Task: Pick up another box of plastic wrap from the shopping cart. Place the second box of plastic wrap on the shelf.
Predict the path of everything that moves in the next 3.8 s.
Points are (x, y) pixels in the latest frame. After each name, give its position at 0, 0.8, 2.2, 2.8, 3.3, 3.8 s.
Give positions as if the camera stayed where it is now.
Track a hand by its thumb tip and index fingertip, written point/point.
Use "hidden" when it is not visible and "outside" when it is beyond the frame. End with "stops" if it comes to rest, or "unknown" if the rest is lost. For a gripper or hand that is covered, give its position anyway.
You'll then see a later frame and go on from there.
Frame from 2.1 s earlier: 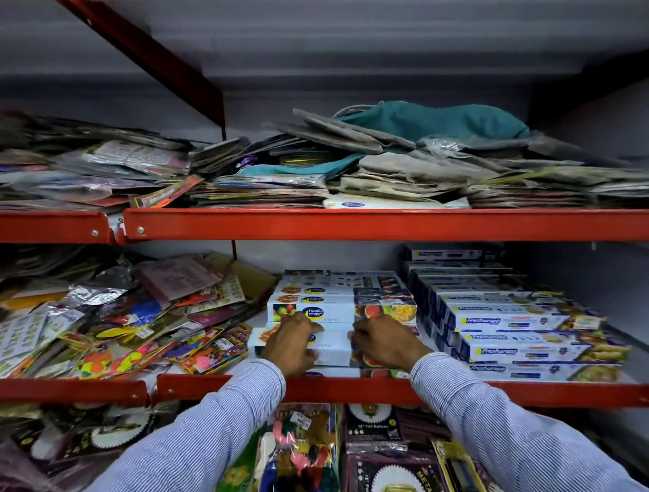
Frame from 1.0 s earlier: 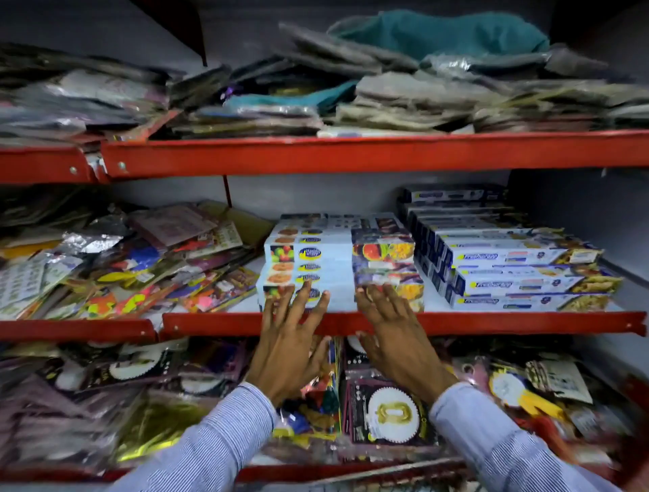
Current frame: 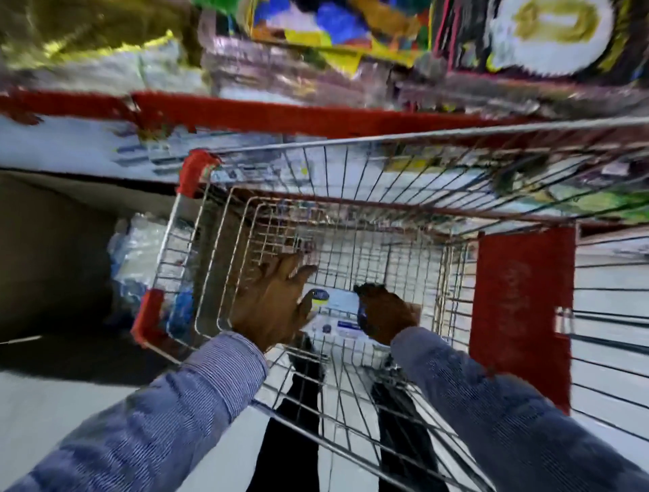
light blue plastic wrap box: (350, 303) (357, 260) hidden hidden hidden hidden
left hand: (311, 297)/(311, 273) (329, 323)/(335, 314) unknown
right hand: (363, 314)/(359, 283) (365, 278)/(367, 245) unknown

